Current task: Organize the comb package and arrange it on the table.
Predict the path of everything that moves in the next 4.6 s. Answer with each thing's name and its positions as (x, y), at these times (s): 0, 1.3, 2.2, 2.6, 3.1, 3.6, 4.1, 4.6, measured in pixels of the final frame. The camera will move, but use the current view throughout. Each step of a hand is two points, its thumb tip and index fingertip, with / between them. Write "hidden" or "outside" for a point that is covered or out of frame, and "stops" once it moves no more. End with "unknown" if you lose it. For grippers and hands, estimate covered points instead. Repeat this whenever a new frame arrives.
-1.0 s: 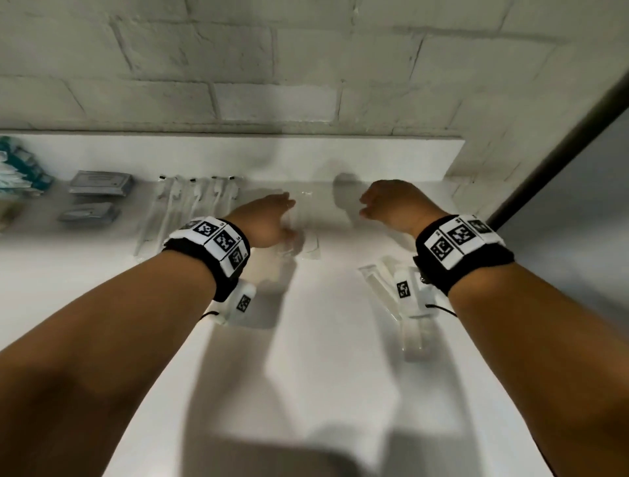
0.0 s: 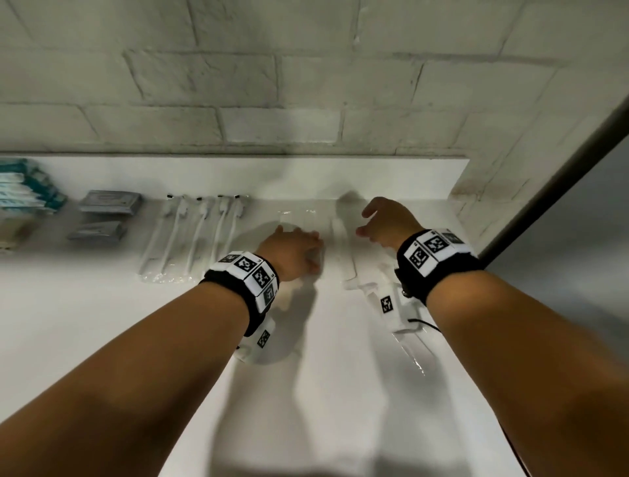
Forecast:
comb in clear wrapper: (344, 252) (334, 243) (333, 236) (335, 240) (334, 239) (336, 239) stops
comb in clear wrapper: hidden (410, 298) (368, 245) (369, 244) (355, 239) stops
comb in clear wrapper: (398, 328) (398, 328) (398, 328) (398, 328) (398, 328) (421, 309) (399, 259) (392, 245)
left hand: (317, 264)/(321, 249) (336, 259)/(335, 250) (338, 257)/(340, 260) (339, 247)/(348, 229) (341, 257)/(334, 248) (341, 250)/(341, 248) (362, 252)/(361, 245) (364, 260)/(361, 260)
right hand: (356, 232)/(362, 218) (396, 300)/(423, 293) (354, 247)/(365, 247) (373, 259)/(362, 232) (366, 257)/(361, 229) (406, 307)/(424, 302) (404, 278)/(393, 247) (391, 259)/(388, 239)

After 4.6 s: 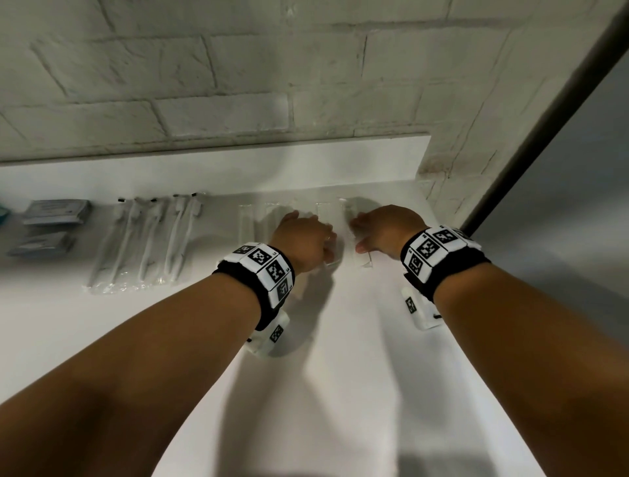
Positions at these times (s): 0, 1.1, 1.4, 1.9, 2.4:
comb in clear wrapper: (358, 232) (352, 228) (346, 225) stops
left hand: (328, 251)/(327, 251) (302, 248)/(303, 236) (278, 255)/(276, 240) (246, 261)/(245, 261) (246, 263)/(247, 255)
right hand: (356, 247)/(354, 226) (328, 252)/(326, 237) (298, 254)/(301, 243) (270, 258)/(272, 246) (271, 260)/(276, 249)

